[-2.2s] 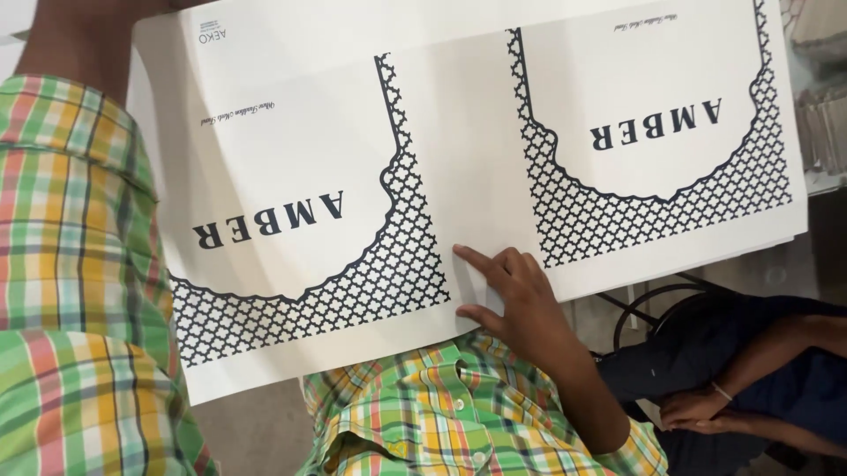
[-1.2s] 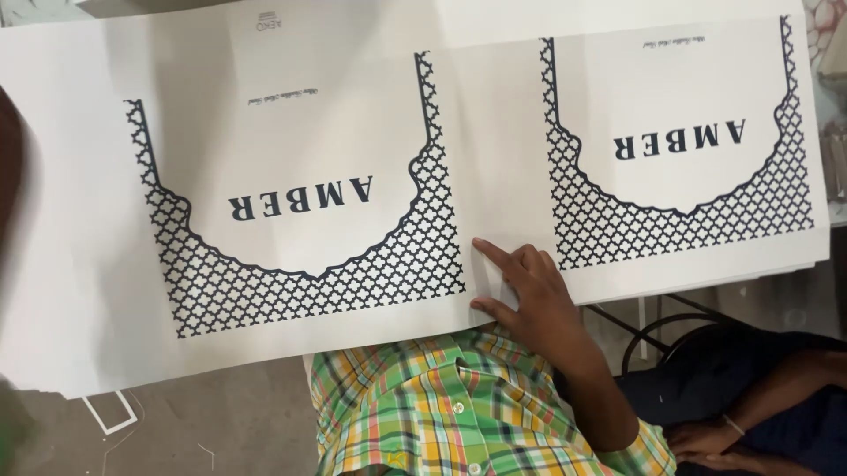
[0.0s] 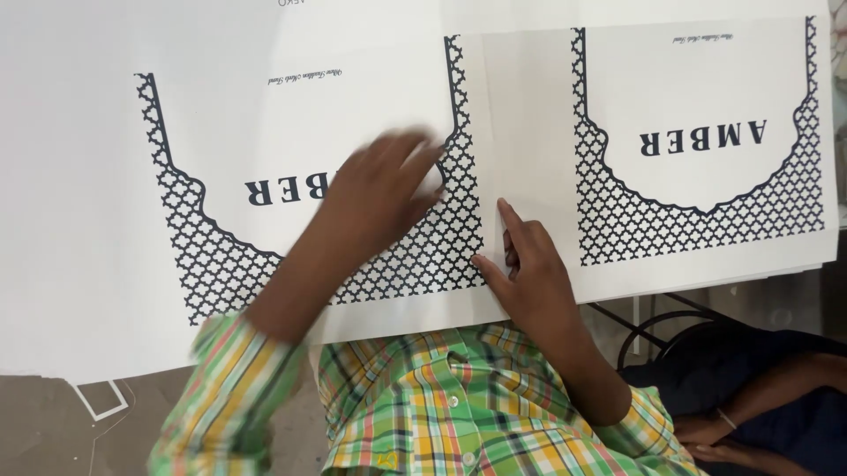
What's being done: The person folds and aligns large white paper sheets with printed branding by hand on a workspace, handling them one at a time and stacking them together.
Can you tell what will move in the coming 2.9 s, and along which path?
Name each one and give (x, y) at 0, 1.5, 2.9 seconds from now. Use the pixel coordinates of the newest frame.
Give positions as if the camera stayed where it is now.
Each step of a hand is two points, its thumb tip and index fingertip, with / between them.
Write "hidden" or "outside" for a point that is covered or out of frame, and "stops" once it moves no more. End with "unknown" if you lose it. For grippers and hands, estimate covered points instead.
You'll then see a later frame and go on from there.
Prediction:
white AMBER printed paper sheet: hidden outside (636, 127)
left hand: (435, 199)/(434, 150) (458, 97)/(450, 63) (452, 94)/(438, 40)
right hand: (477, 263)/(502, 201) (764, 33)/outside (594, 283)/(586, 264)

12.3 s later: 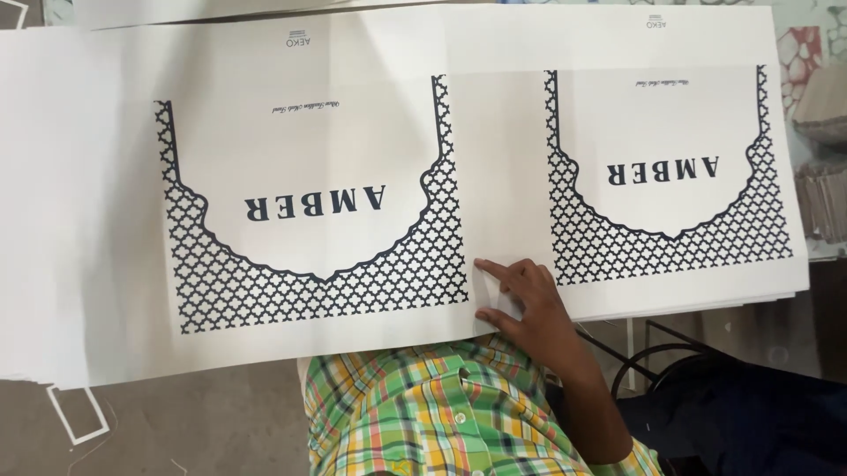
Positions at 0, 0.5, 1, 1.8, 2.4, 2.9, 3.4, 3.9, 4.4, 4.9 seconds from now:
white AMBER printed paper sheet: hidden (268, 187) (274, 186) (256, 186) (260, 187) (264, 178) (246, 180) (247, 182) (254, 183) (261, 182)
white AMBER printed paper sheet: hidden hidden outside outside outside outside outside (697, 96) (627, 158) (625, 157)
right hand: (479, 316)/(476, 265) (483, 259)/(492, 214) (477, 264)/(491, 216) (480, 261)/(471, 218) outside unknown

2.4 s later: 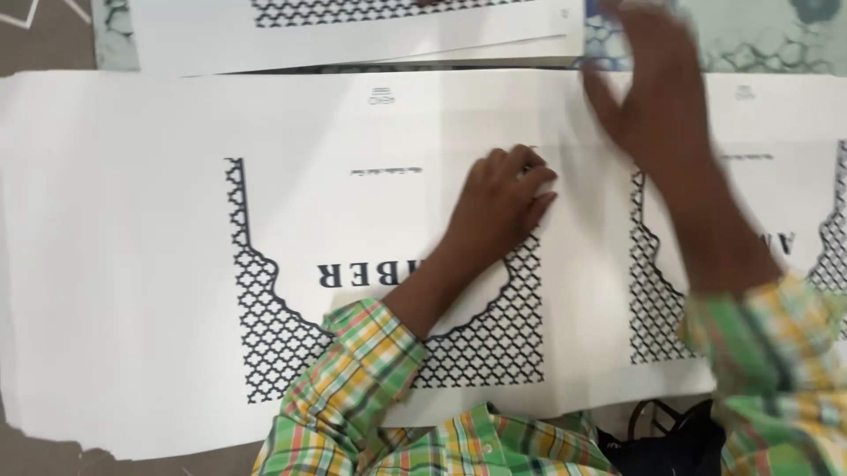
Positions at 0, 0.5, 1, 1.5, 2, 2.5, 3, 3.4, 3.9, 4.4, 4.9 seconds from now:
white AMBER printed paper sheet: (331, 245) (340, 236) (317, 233) (312, 230) (316, 234) (323, 235) (319, 231) (315, 230) (313, 232) (314, 232) (314, 226)
white AMBER printed paper sheet: (357, 24) (521, 47) (760, 80) (783, 194) (688, 234) (688, 233) (686, 232) (680, 229) (677, 226) (673, 223) (668, 216)
left hand: (549, 197)/(548, 179) (539, 198)/(538, 186) (530, 187)/(531, 174) (508, 179)/(507, 139) (505, 180)/(514, 141) (526, 190)/(529, 149) (531, 194)/(531, 149) (525, 190)/(526, 147) (519, 186)/(521, 143) stops

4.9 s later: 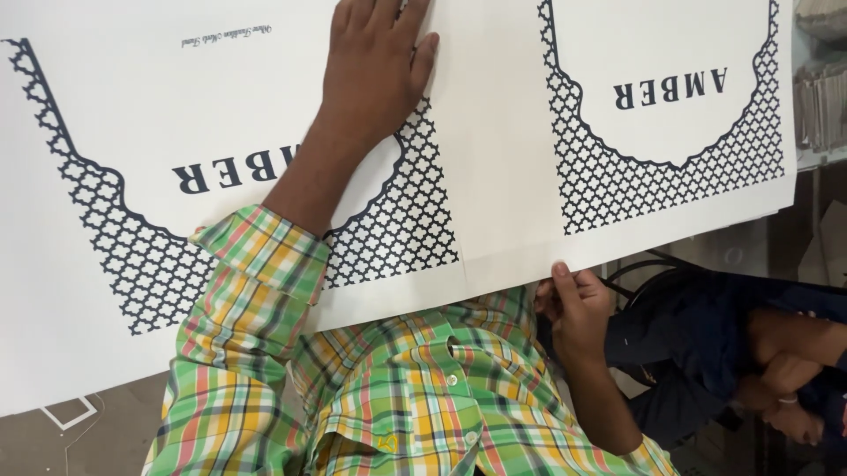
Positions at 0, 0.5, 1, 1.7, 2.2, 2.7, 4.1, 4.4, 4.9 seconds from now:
right hand: (561, 267)/(552, 281) (496, 303)/(512, 280) (473, 296)/(475, 266) (473, 308)/(471, 263) (474, 307)/(476, 260) (466, 308)/(469, 262) (464, 288)/(464, 242) (464, 288)/(465, 244) (458, 283)/(479, 263)

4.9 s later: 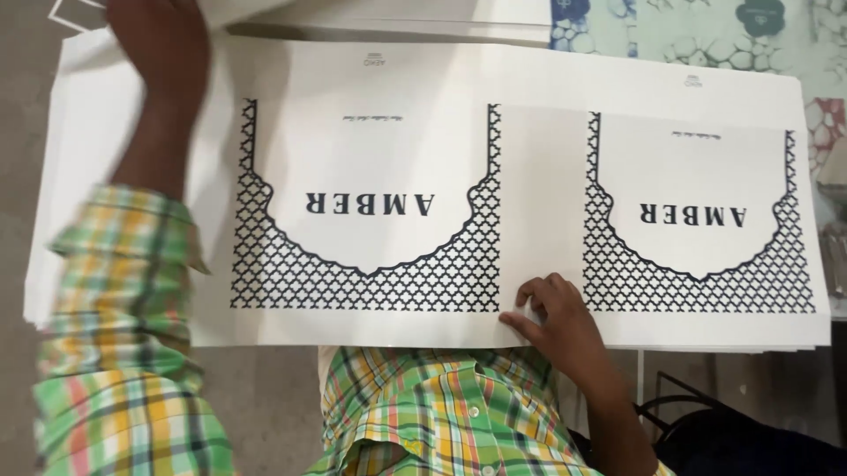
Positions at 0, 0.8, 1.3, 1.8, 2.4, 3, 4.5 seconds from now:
white AMBER printed paper sheet: (271, 8) (374, 137) (334, 194) (315, 187) (325, 180) (324, 181) (332, 184)
left hand: outside (226, 270)/(239, 258) (314, 360)/(297, 331) (413, 355)/(402, 304) (417, 352)/(405, 302) (512, 204)/(527, 168) (523, 163)/(533, 147)
right hand: (504, 319)/(525, 305) (555, 267)/(538, 264) (524, 260)/(545, 225) (508, 249)/(532, 213) (512, 253)/(526, 224) (510, 255)/(531, 220) (510, 226)/(527, 193)

